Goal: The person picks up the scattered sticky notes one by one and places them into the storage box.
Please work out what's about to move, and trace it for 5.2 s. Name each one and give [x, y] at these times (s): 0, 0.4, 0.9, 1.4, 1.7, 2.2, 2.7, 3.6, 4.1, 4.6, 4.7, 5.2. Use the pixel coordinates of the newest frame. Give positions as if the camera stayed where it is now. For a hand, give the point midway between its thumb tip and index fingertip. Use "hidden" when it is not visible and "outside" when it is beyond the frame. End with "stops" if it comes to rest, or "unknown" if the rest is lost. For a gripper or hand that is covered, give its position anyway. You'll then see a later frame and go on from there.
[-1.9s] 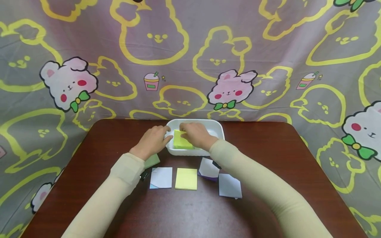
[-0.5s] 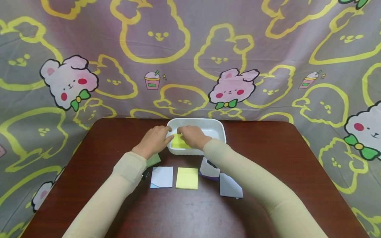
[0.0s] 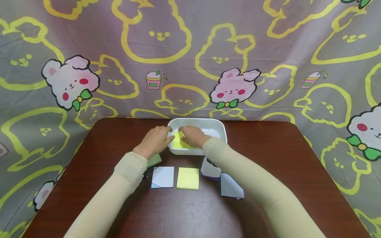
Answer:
left hand: [173, 134] [173, 134] [173, 134] [171, 134] [169, 135] [166, 136] [163, 137] [154, 145] [150, 146] [150, 152] [151, 152] [149, 156]
right hand: [180, 135] [180, 137] [180, 137] [181, 135] [179, 138] [175, 145] [172, 150] [164, 167] [164, 170] stops

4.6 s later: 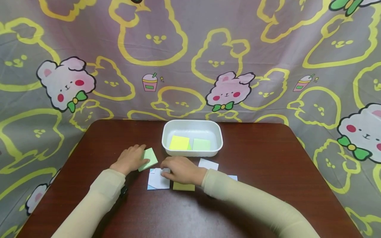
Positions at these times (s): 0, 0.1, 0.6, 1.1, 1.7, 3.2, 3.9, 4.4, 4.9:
light green sticky note pad: [147, 159] [147, 159] [148, 160] [147, 159] [147, 152] [171, 131] [189, 129] [195, 134] [198, 140]
left hand: [146, 154] [147, 154] [146, 157] [144, 152] [144, 146] [166, 126] [185, 124] [192, 129] [196, 137]
right hand: [160, 172] [161, 172] [162, 172] [162, 170] [165, 168] [184, 153] [196, 146] [201, 144] [202, 145]

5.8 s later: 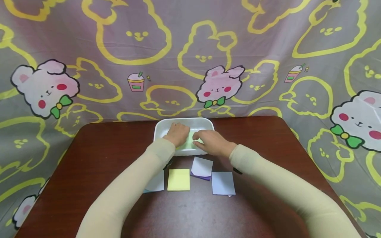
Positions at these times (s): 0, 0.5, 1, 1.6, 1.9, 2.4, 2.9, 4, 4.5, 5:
left hand: [184, 136] [185, 137] [186, 138] [188, 135] [188, 133] [187, 131] [187, 132] [192, 146] [196, 153] [201, 165]
right hand: [193, 142] [192, 141] [191, 141] [195, 140] [196, 139] [197, 139] [201, 142] [209, 152] [212, 162] [216, 171]

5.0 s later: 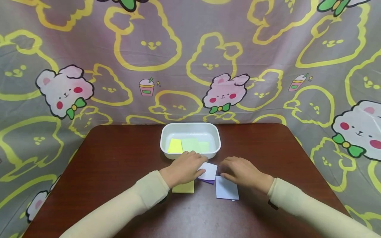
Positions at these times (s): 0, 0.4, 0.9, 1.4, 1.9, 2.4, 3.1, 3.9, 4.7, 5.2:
pale lavender sticky note pad: [227, 188] [227, 188] [227, 188] [227, 188] [228, 188] [228, 185] [229, 175] [231, 167] [233, 160] [233, 155]
left hand: [206, 167] [206, 170] [207, 172] [207, 173] [206, 173] [205, 173] [205, 173] [208, 169] [209, 163] [209, 158]
right hand: [220, 174] [221, 178] [223, 181] [222, 183] [223, 184] [224, 180] [225, 170] [227, 161] [230, 154] [229, 149]

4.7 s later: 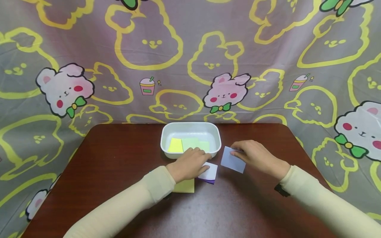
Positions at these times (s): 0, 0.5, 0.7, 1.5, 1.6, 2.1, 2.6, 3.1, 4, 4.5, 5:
pale lavender sticky note pad: [233, 160] [234, 155] [233, 153] [230, 147] [229, 146] [225, 142] [220, 140] [216, 137] [212, 136] [211, 138] [209, 140]
left hand: [210, 163] [209, 158] [209, 156] [204, 151] [204, 150] [201, 149] [197, 147] [195, 145] [190, 141] stops
right hand: [230, 154] [230, 149] [230, 148] [227, 143] [227, 142] [223, 137] [218, 135] [214, 132] [209, 131] [207, 133] [206, 136]

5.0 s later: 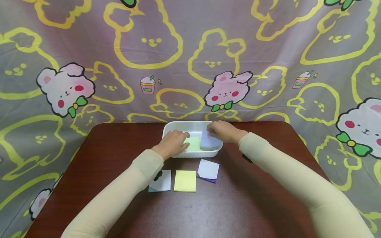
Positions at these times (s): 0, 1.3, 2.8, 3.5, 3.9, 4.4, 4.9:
right hand: [207, 135] [207, 133] [203, 134] [199, 133] stops

